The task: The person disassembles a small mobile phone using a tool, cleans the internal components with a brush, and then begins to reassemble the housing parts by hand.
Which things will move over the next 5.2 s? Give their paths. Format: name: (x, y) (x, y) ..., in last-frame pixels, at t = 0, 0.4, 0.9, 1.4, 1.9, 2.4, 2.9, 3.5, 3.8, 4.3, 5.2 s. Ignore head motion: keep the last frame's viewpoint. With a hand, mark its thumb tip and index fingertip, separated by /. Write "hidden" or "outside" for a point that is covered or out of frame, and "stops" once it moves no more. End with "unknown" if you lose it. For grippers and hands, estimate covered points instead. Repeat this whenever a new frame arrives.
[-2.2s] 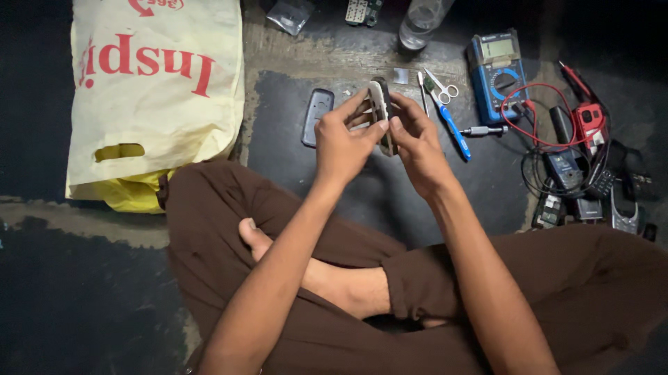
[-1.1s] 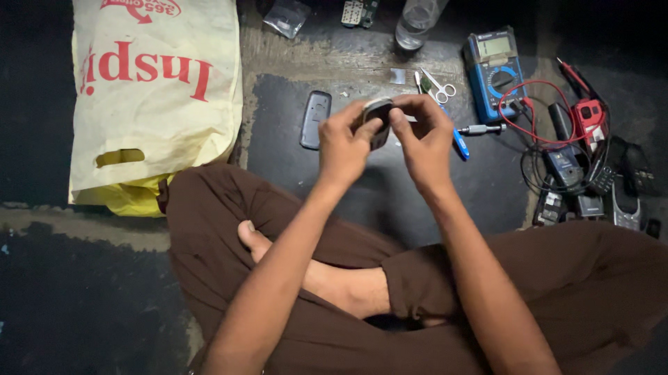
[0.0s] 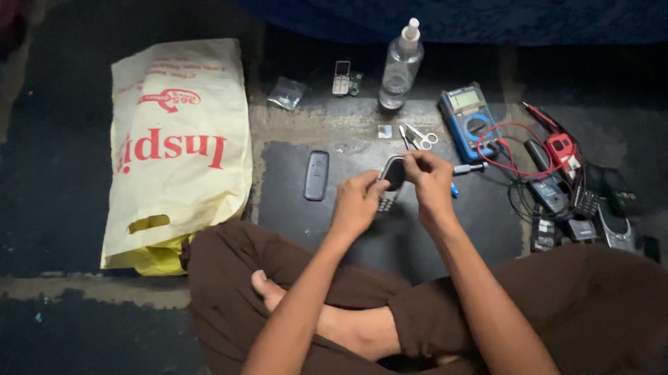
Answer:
small keypad mobile phone: (390, 181) (390, 183) (388, 182) (389, 182) (392, 184) (390, 179) (384, 172) (382, 165) (376, 168) (381, 155) (380, 168)
left hand: (386, 181)/(382, 178) (386, 190)/(382, 180) (385, 196)/(381, 183) (386, 195)/(380, 182) (388, 198)/(384, 182) (376, 190)/(377, 178) (376, 181)/(373, 167) (374, 169)/(370, 163) (373, 169)/(373, 161) (380, 171)/(374, 148) (371, 179)/(371, 166)
right hand: (406, 156)/(401, 158) (400, 158)/(398, 162) (403, 154)/(396, 160) (401, 152)/(394, 162) (402, 158)/(397, 160) (412, 152)/(404, 156) (403, 159)/(400, 161) (384, 170)/(385, 159) (387, 170)/(386, 157) (394, 165)/(400, 126) (392, 168)/(385, 158)

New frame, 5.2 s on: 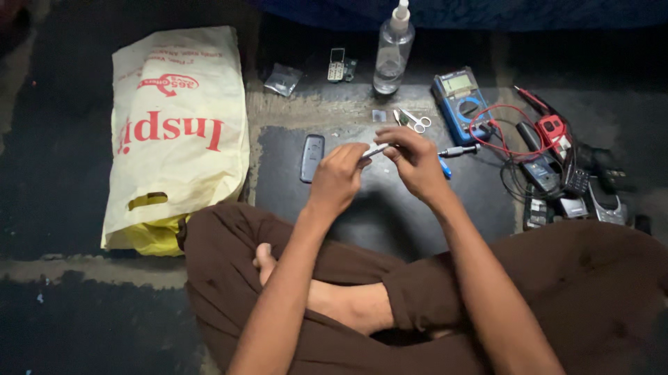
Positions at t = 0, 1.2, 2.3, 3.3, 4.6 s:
right hand: (387, 151)/(380, 141) (391, 150)/(388, 136) (398, 146)/(396, 139) (379, 158)/(378, 148) (392, 147)/(391, 139)

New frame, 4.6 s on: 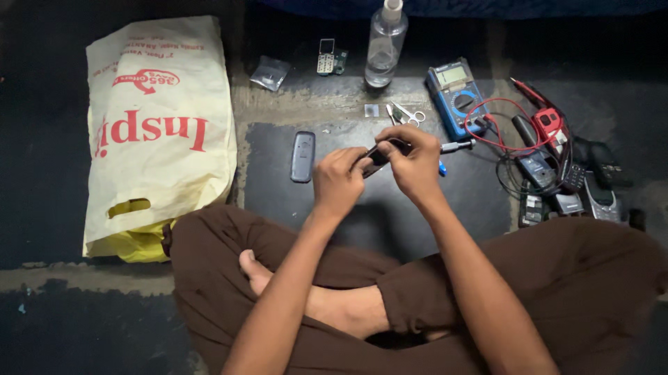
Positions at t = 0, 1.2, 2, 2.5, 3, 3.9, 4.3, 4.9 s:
small keypad mobile phone: (376, 157) (360, 140) (371, 144) (358, 140) (371, 132) (383, 132) stops
dark blue phone back cover: (303, 156) (303, 156) (305, 148) (343, 129) (356, 120) (378, 126) stops
left hand: (366, 158)/(365, 150) (359, 149)/(357, 143) (315, 163)/(296, 155) (334, 134)/(345, 139) (350, 138)/(362, 137) (373, 149)/(372, 130) stops
right hand: (381, 144)/(381, 136) (363, 150)/(361, 146) (381, 153)/(373, 144) (368, 153)/(365, 142) (377, 148)/(380, 138) (379, 133)/(387, 119) stops

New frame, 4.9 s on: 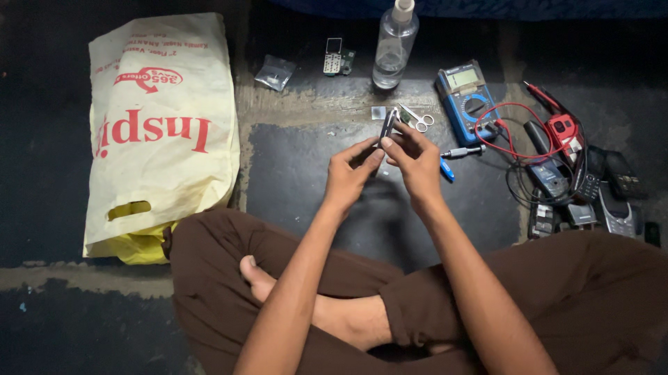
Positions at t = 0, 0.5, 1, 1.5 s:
small keypad mobile phone: (387, 135) (383, 138) (389, 156) (387, 158)
left hand: (381, 154)/(378, 139) (386, 161)/(379, 136) (376, 169)/(380, 155) (385, 170)/(381, 161)

